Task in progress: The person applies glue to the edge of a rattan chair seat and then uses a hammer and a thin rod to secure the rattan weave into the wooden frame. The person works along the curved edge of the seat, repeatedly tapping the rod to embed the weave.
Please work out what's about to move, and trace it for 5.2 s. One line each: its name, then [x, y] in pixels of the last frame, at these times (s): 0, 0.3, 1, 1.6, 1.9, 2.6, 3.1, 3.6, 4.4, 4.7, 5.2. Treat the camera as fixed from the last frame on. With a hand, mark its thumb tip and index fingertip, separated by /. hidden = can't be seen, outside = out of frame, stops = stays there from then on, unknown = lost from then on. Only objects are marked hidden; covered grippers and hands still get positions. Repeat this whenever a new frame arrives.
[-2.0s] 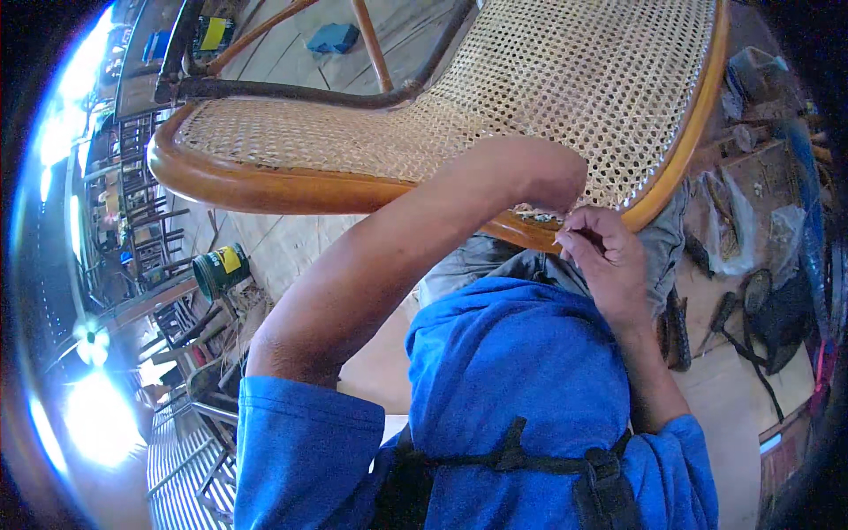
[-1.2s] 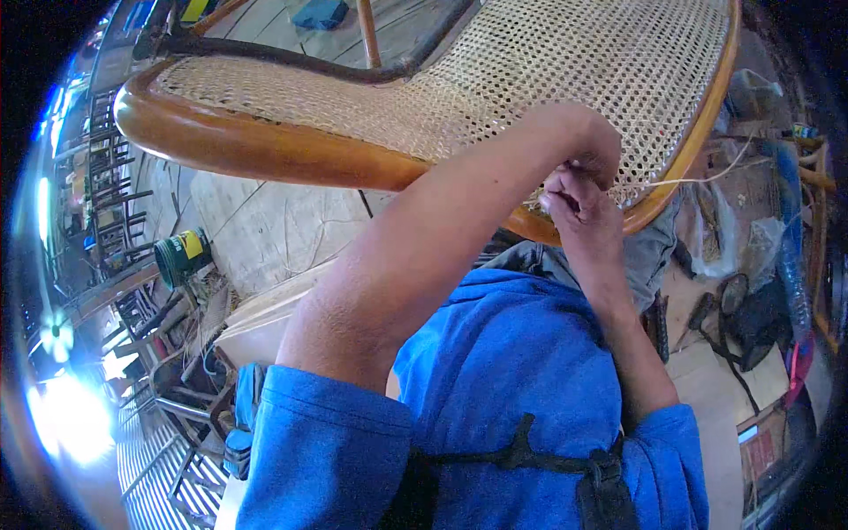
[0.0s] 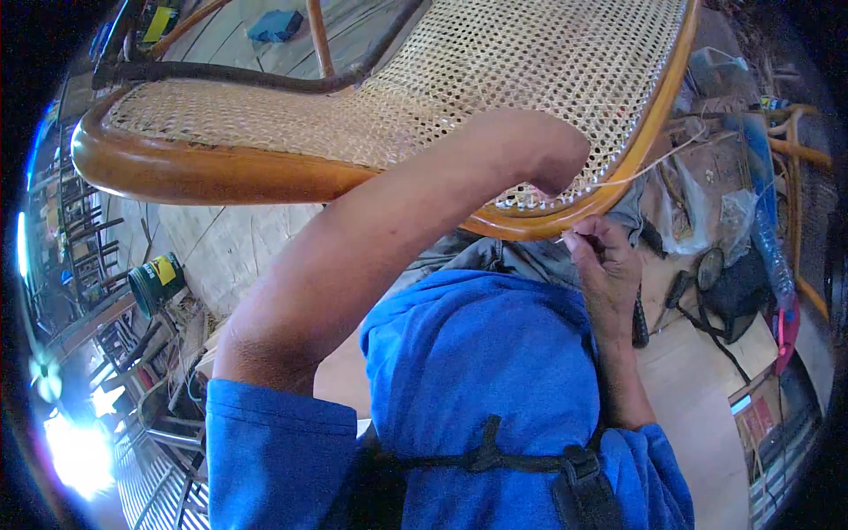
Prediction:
thin metal rod tool: [669, 325] [669, 325] [669, 325] [669, 325] [669, 325] [669, 325] [669, 325] [669, 325] [669, 325] [669, 325] [685, 313]
thin rattan binding strand: [636, 175] [636, 139] hidden hidden hidden hidden hidden hidden hidden hidden hidden
left hand: [545, 181]/[540, 176] [540, 171]/[536, 166] [506, 184]/[496, 181] [545, 156]/[527, 147] [527, 290]/[523, 271] unknown
right hand: [574, 238]/[578, 228] [574, 239]/[578, 232] [579, 237]/[581, 232] [587, 240]/[587, 234] [542, 282]/[544, 272] [515, 214]/[512, 209] [504, 213]/[502, 207] [501, 203]/[512, 206] [672, 169]/[668, 159] [642, 291]/[645, 289] [723, 299]/[735, 291]

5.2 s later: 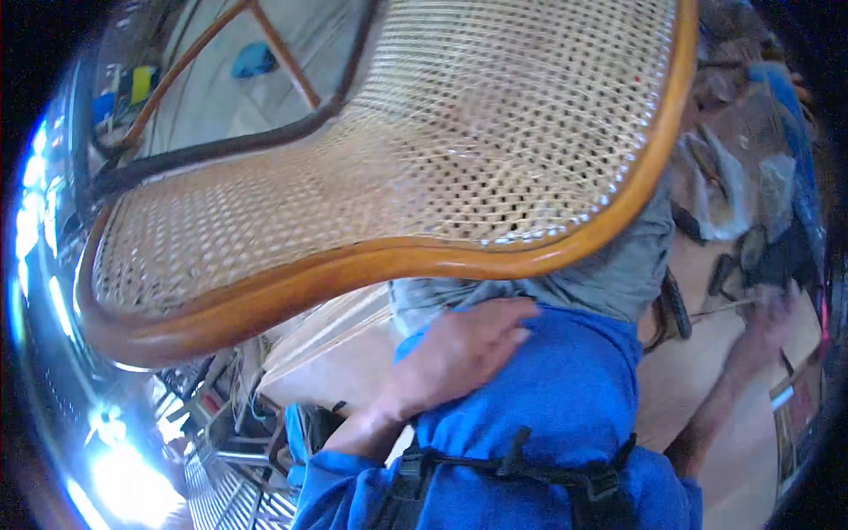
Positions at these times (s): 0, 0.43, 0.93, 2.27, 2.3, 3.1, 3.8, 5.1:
thin metal rod tool: [726, 307] [667, 307] [629, 319] [523, 252] [524, 252] [529, 259] [529, 268] [490, 219]
left hand: [524, 338]/[530, 311] [605, 350]/[619, 295] [557, 329]/[558, 301] [537, 319]/[540, 304] [536, 322]/[539, 305] [540, 316]/[541, 302] [539, 320]/[540, 306] [487, 328]/[497, 311]
right hand: [765, 294]/[777, 282] [709, 311]/[719, 301] [653, 329]/[651, 316] [569, 244]/[568, 233] [569, 244]/[567, 233] [570, 255]/[565, 251] [563, 274]/[567, 265] [527, 245]/[536, 225]

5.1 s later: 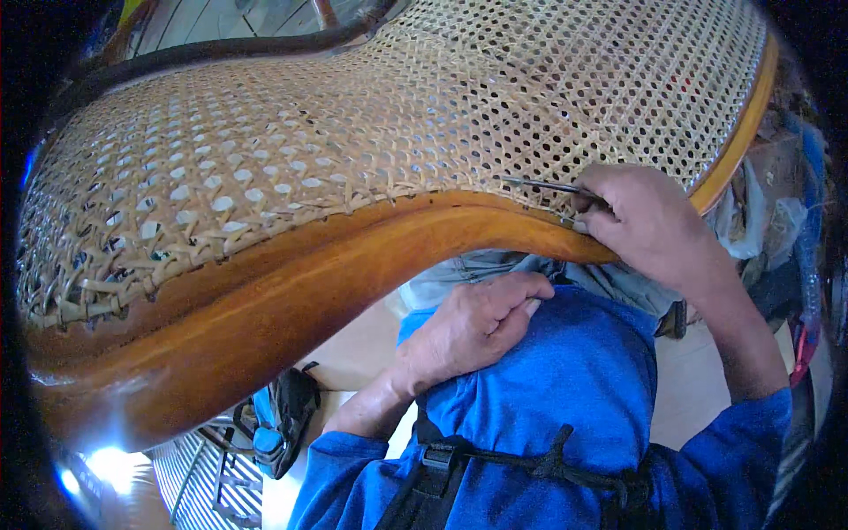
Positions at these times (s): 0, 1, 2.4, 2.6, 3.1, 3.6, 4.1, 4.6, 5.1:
thin metal rod tool: [546, 185] [726, 284] hidden hidden hidden hidden hidden hidden hidden
thin rattan binding strand: hidden [606, 242] [585, 249] [605, 224] [588, 234] [602, 244] [594, 240] [608, 250] [645, 258]
left hand: [532, 309]/[543, 290] [513, 288]/[518, 276] [462, 280]/[460, 271] [478, 275]/[476, 264] [470, 273]/[468, 257] [545, 323]/[550, 297] [595, 325]/[601, 310] [588, 305]/[585, 233] [579, 302]/[579, 225]
right hand: [590, 224]/[598, 205] [747, 247]/[737, 237] [620, 262]/[629, 277] [635, 207]/[647, 208] [622, 237]/[644, 233] [638, 256]/[648, 236] [614, 319]/[627, 288] [638, 282]/[646, 271] [705, 265]/[703, 261]

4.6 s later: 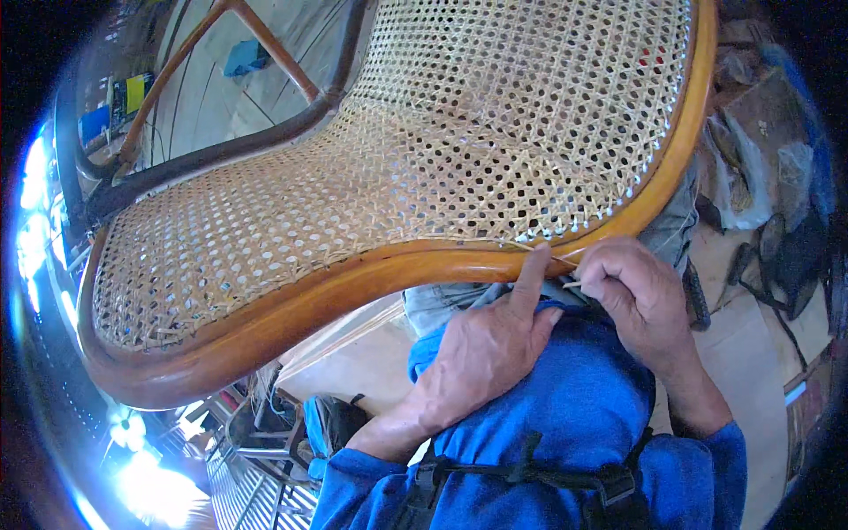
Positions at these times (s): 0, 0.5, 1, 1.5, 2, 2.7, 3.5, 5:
metal hammer with black grip: [696, 297] [696, 297] [696, 297] [689, 290] [709, 288] [587, 285] [572, 286] [676, 292]
thin rattan binding strand: [563, 260] [613, 257] [637, 205] [637, 205] [640, 191] [645, 195] [638, 195] [649, 188]
left hand: [552, 316]/[532, 249] [542, 315]/[524, 243] [621, 358]/[629, 322] [497, 206]/[506, 213] [575, 215]/[556, 198] [585, 236]/[576, 185] [583, 232]/[577, 186] [546, 305]/[574, 228]
right hand: [586, 287]/[592, 275] [710, 242]/[708, 238] [629, 334]/[628, 331] [686, 279]/[694, 260] [687, 317]/[690, 309] [598, 315]/[608, 312] [580, 296]/[582, 318] [573, 303]/[564, 276]

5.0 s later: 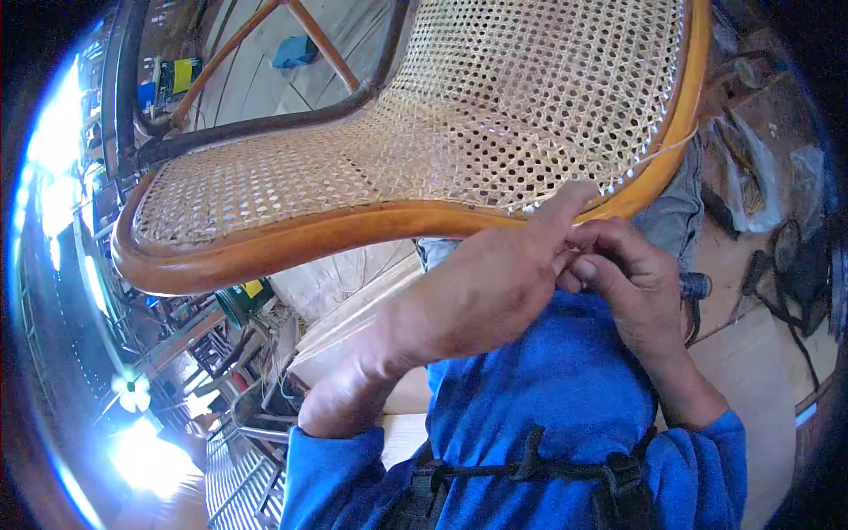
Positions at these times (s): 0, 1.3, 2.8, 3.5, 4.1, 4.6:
thin rattan binding strand: [647, 159] [633, 169] stops
left hand: [549, 259]/[576, 188] [528, 266]/[529, 292] [521, 287]/[522, 276] [520, 288]/[522, 279] [516, 285]/[521, 277] [513, 281]/[518, 273]
right hand: [576, 264]/[570, 240] [540, 253]/[536, 257] [545, 225]/[546, 230] [534, 219]/[538, 210] [528, 212]/[533, 198] [535, 218]/[537, 207]

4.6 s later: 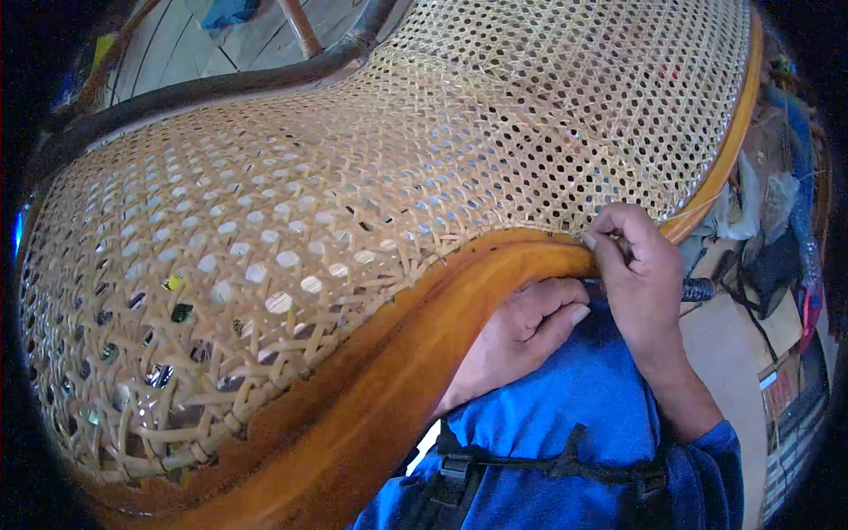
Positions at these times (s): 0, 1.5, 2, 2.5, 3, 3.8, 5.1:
metal hammer with black grip: [690, 289] [690, 289] [690, 289] [690, 289] [690, 289] [605, 286] [631, 271]
left hand: [581, 313]/[583, 302] [561, 308]/[563, 287] [557, 299]/[560, 283] [552, 296]/[554, 277] [550, 295]/[552, 279] [650, 229]/[648, 205] [627, 212]/[612, 194]
right hand: [594, 240]/[598, 230] [602, 230]/[595, 220] [598, 226]/[597, 225] [600, 230]/[593, 223] [597, 231]/[591, 216] [626, 292]/[627, 264] [647, 330]/[652, 307]

